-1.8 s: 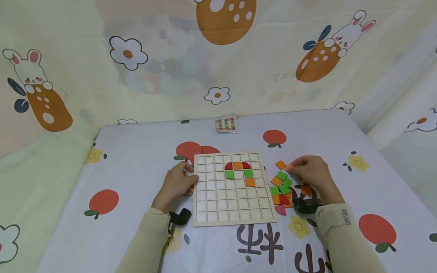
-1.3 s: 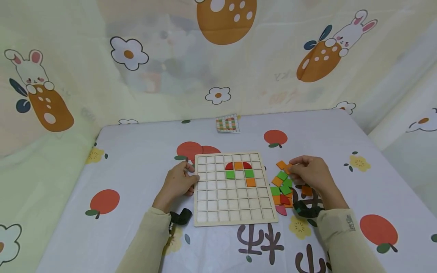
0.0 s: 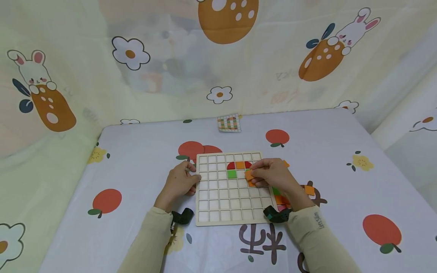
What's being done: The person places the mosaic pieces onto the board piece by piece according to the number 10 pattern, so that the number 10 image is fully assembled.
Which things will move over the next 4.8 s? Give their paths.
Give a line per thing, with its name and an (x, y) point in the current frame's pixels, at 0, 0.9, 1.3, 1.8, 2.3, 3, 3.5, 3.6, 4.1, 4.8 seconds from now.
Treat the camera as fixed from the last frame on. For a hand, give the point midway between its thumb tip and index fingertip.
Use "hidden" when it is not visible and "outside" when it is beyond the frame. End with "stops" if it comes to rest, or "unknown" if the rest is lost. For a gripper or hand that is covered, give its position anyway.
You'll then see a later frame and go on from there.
orange square tile: (249, 175) (235, 180) (233, 182) stops
green square tile: (285, 176) (285, 176) (285, 176) (285, 176) (283, 174) (281, 173) (280, 174) (279, 174) (278, 175) (270, 178)
right hand: (256, 169) (244, 175) (242, 177) (242, 178) (269, 161) (287, 172) (287, 173) (287, 174) (284, 174) (276, 172)

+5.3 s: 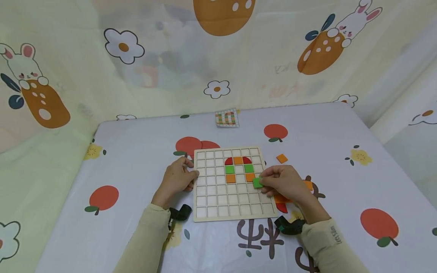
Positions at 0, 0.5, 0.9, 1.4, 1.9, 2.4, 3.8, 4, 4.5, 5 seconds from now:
green square tile: hidden hidden hidden hidden hidden hidden (286, 177) (285, 175) (269, 175) (253, 180)
right hand: (266, 176) (260, 180) (260, 181) (260, 182) (259, 181) (271, 170) (289, 172) (289, 170) (276, 170) (260, 174)

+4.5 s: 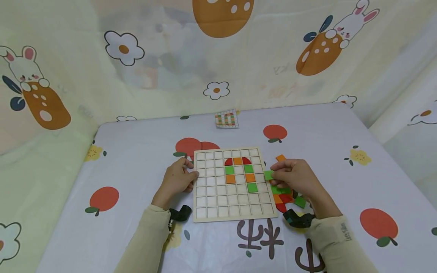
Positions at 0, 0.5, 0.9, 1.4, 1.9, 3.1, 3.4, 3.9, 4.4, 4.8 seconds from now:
green square tile: (269, 175) (253, 180) (244, 184) (236, 185) (233, 187) stops
orange square tile: (281, 158) (281, 158) (281, 158) (281, 158) (281, 158) (280, 159) (280, 160) (279, 159) (277, 161) (269, 169)
right hand: (276, 170) (260, 175) (252, 179) (244, 181) (242, 182) (269, 163) (283, 156) (285, 159) (284, 161) (277, 166)

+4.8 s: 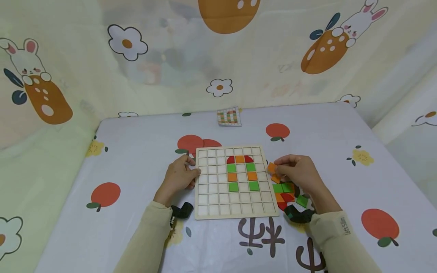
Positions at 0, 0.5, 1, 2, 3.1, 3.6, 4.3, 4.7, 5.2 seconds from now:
orange square tile: (272, 168) (253, 187) (247, 193) stops
red quarter-circle tile: (288, 197) (288, 197) (288, 197) (288, 197) (288, 197) (284, 198) (280, 201) (280, 203) (271, 197)
right hand: (279, 165) (262, 182) (255, 187) (254, 190) (290, 194) (289, 197) (285, 200) (285, 203) (277, 191)

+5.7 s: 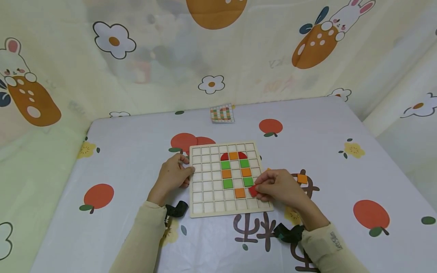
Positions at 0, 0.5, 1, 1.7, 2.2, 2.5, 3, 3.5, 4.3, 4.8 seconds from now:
red quarter-circle tile: hidden hidden hidden hidden hidden (287, 201) (285, 202) (282, 205) (282, 206) (263, 197)
right hand: (261, 185) (258, 185) (257, 186) (258, 185) (277, 189) (293, 195) (291, 202) (289, 203) (287, 206) (270, 193)

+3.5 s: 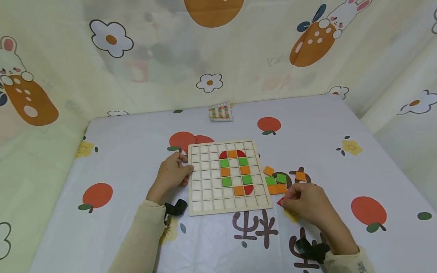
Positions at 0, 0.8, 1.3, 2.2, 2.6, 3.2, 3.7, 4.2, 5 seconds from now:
red quarter-circle tile: (281, 202) (280, 203) (262, 195) (228, 191) stops
right hand: (287, 200) (285, 204) (269, 191) (237, 187) (236, 187) (242, 183) (274, 167) (272, 173) (273, 175)

